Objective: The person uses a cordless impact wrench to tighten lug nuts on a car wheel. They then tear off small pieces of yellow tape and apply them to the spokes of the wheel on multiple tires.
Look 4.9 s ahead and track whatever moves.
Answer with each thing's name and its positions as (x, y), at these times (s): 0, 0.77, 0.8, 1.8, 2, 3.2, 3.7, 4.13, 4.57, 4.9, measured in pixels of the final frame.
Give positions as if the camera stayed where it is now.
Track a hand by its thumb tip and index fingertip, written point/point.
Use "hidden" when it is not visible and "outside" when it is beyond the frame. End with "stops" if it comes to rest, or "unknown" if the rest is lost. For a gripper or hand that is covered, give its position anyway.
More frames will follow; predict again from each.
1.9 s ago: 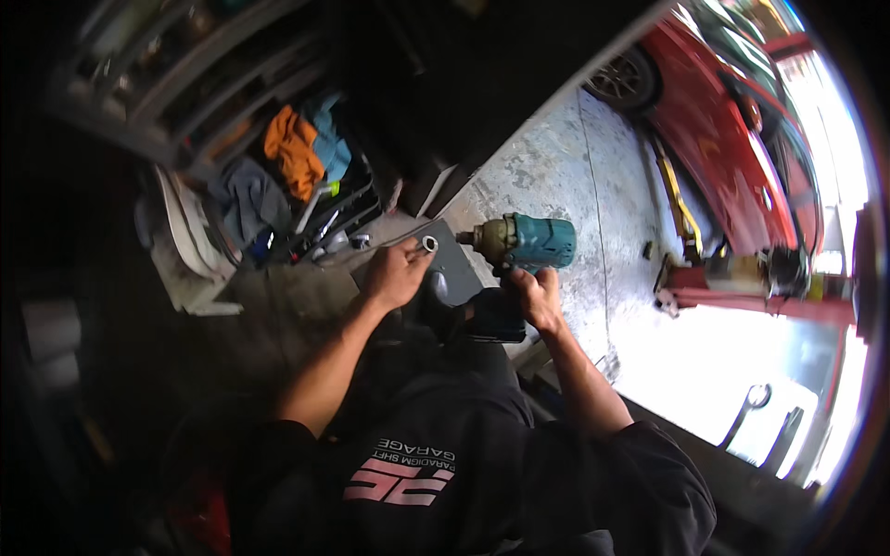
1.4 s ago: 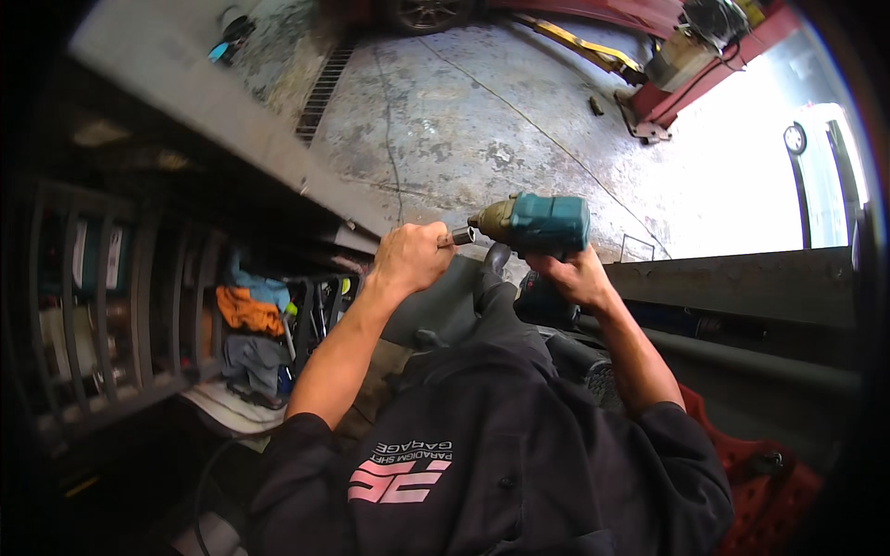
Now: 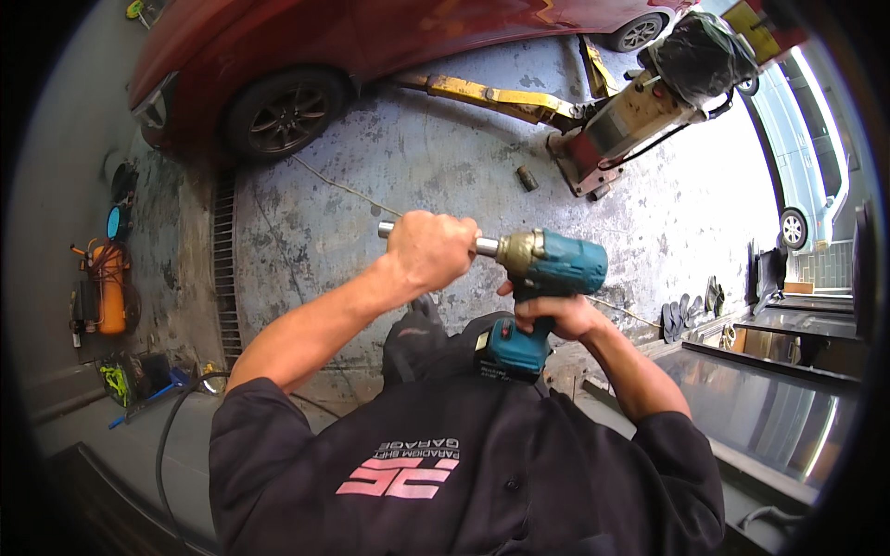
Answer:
teal cordless impact wrench: (553, 267) (486, 173) (486, 169) (461, 163) (461, 163) hidden hidden hidden hidden hidden
long chrome socket extension: (437, 238) (435, 172) (437, 167) (430, 153) (430, 153) hidden hidden hidden hidden hidden
left hand: (470, 238)/(455, 241) (471, 183)/(460, 179) (472, 177)/(462, 173) (447, 233)/(425, 235) (462, 311)/(442, 323) (218, 394)/(226, 394) (134, 379)/(140, 382) (128, 374)/(128, 383) (126, 376)/(124, 381) (121, 372)/(119, 380)
right hand: (520, 314)/(501, 289) (504, 164)/(503, 159) (500, 155)/(499, 153) (480, 172)/(472, 148) (485, 184)/(476, 155) (142, 245)/(148, 245) (181, 248)/(188, 245) (115, 271)/(119, 271) (115, 356)/(120, 355) (118, 374)/(121, 373)

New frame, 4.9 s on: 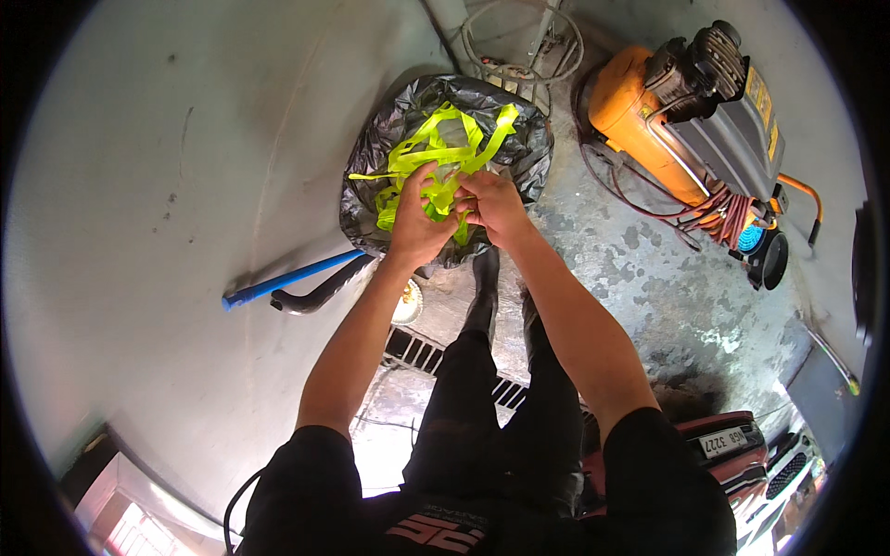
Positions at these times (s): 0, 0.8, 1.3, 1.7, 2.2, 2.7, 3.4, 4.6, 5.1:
long strip of yellow tape: (494, 142) (497, 140) (499, 171) (494, 158) (494, 122) (532, 102) (816, 191) outside outside
left hand: (451, 210)/(438, 170) (405, 256)/(401, 220) (465, 201)/(468, 201) (446, 209)/(445, 203) (431, 209)/(428, 203) (422, 173)/(381, 125) (465, 168)/(468, 113) outside outside
right hand: (458, 173)/(456, 185) (510, 138)/(506, 146) (509, 176)/(502, 185) (509, 170)/(520, 174) (449, 206)/(446, 198) (573, 73)/(556, 73) unknown

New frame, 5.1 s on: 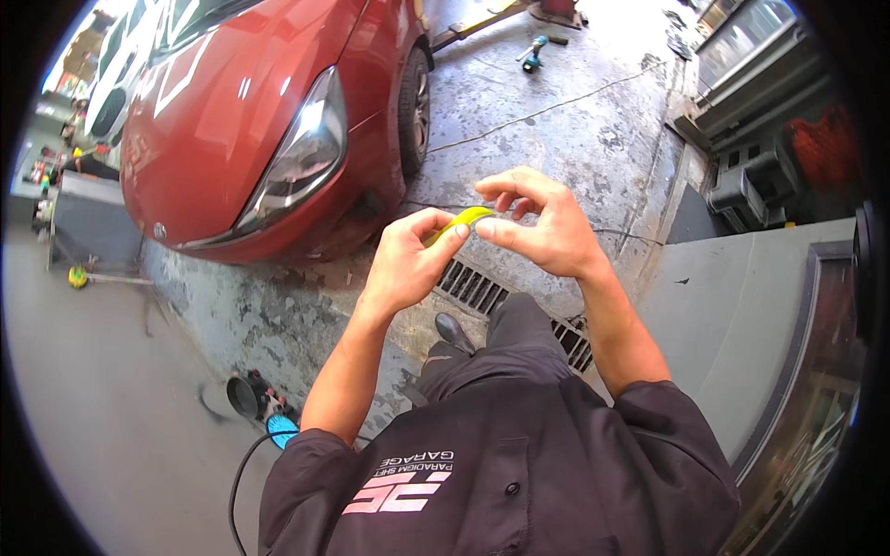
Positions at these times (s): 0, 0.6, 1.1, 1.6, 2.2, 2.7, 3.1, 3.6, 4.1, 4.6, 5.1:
long strip of yellow tape: (459, 222) (606, 100) (567, 51) (488, 23) (476, 111) (481, 118) (481, 125) (478, 122) (476, 120) (475, 125) (477, 129)
small piece of yellow tape: hidden hidden (579, 50) (541, 17) (483, 65) (441, 105) (413, 135) (415, 124) (414, 122) (412, 120) (406, 115)
left hand: (463, 230)/(463, 230) (607, 105)/(603, 105) (575, 50)/(574, 56) (464, 21)/(467, 25) (492, 108)/(493, 110) (501, 118)/(501, 120) (503, 122)/(502, 125) (500, 116)/(500, 122) (497, 115)/(498, 121) (498, 117)/(498, 123) (501, 122)/(500, 126)
right hand: (486, 223)/(484, 193) (621, 91)/(618, 93) (583, 40)/(582, 43) (545, 13)/(541, 16) (447, 136)/(433, 127) (429, 137)/(414, 128) (428, 141)/(413, 131) (430, 138)/(418, 117) (428, 148)/(409, 122) (416, 114)/(411, 119) (411, 120)/(404, 118)

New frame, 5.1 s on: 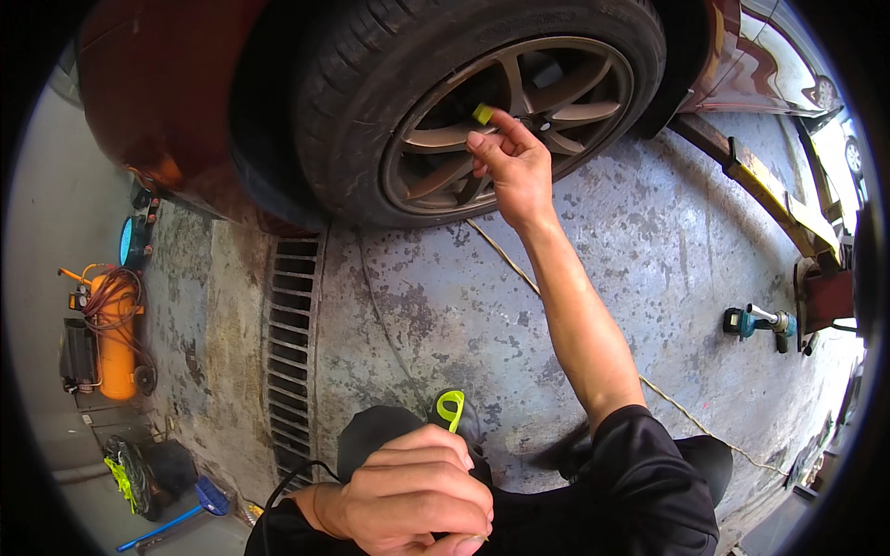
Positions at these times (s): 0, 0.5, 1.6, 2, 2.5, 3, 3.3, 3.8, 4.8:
long strip of yellow tape: (451, 411) (434, 422) (431, 434) (448, 432) (441, 430) (446, 432) (503, 363) hidden hidden
small piece of yellow tape: (483, 114) (466, 129) (453, 131) (451, 132) (449, 134) (447, 136) (447, 136) hidden hidden
left hand: (492, 547)/(484, 523) (488, 547)/(484, 536) (490, 550)/(488, 545) (494, 546)/(494, 544) (496, 542)/(493, 539) (502, 536)/(498, 520) (508, 375)/(509, 365) unknown
right hand: (469, 133)/(474, 117) (467, 132)/(466, 130) (457, 124)/(461, 115) (455, 125)/(462, 116) (447, 128)/(464, 122) (455, 151)/(472, 109) (494, 197)/(501, 144) unknown

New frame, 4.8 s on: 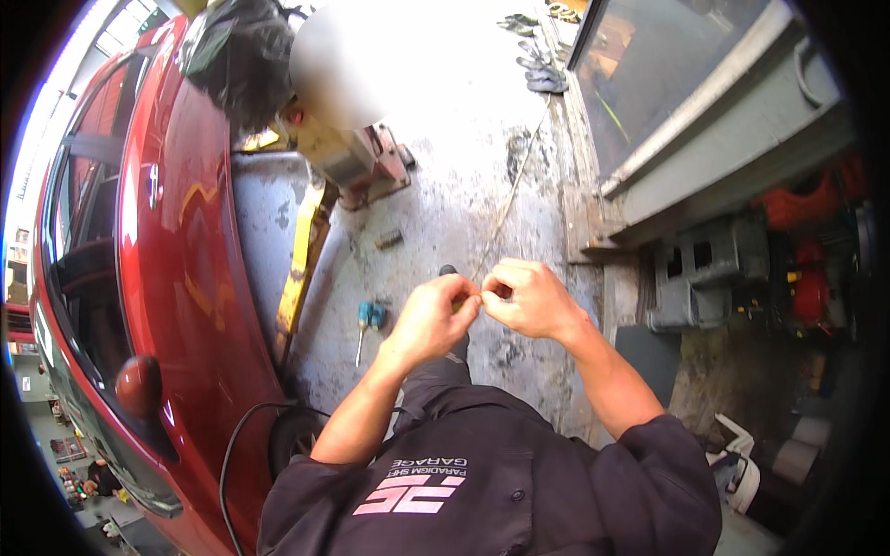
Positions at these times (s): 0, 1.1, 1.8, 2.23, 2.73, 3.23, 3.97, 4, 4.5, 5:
long strip of yellow tape: (473, 295) outside outside outside (238, 24) (237, 68) (239, 73) stops
small piece of yellow tape: hidden outside outside outside (241, 22) (239, 65) (242, 71) stops
left hand: (476, 300)/(471, 296) outside outside outside (242, 21)/(235, 26) (241, 64)/(233, 70) (244, 70)/(236, 75) stops
right hand: (490, 296)/(492, 293) outside outside outside (260, 30)/(252, 36) (240, 94)/(228, 96) (238, 97)/(226, 97) (239, 99)/(226, 99) (240, 92)/(228, 92) (237, 101)/(226, 99)

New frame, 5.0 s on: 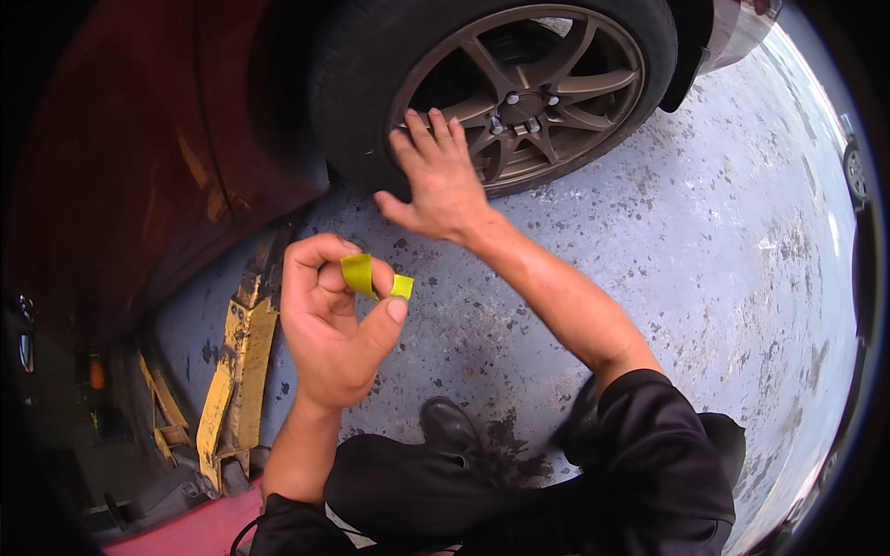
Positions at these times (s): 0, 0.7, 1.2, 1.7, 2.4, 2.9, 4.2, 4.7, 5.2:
long strip of yellow tape: (357, 274) (357, 266) (359, 257) (348, 268) (352, 270) (370, 267) (389, 302) (376, 298) (362, 293)
small piece of yellow tape: (402, 286) (383, 277) (453, 128) (441, 118) hidden hidden (420, 126) stops
small piece of yellow tape: hidden hidden hidden hidden hidden hidden (414, 277) (426, 219) (437, 169)
left hand: (404, 302)/(347, 249) (397, 285)/(352, 238) (394, 269)/(358, 227) (382, 283)/(346, 244) (388, 286)/(351, 246) (402, 281)/(369, 244) (415, 287)/(383, 218) (418, 278)/(414, 270) (390, 257)/(382, 250)
right hand: (391, 192)/(403, 123) (404, 277)/(395, 256) (466, 119)/(467, 118) (449, 110)/(451, 109) (448, 112)/(449, 110) (442, 115)/(447, 105) (433, 276)/(425, 260) (441, 271)/(437, 260) (437, 159)/(439, 166)

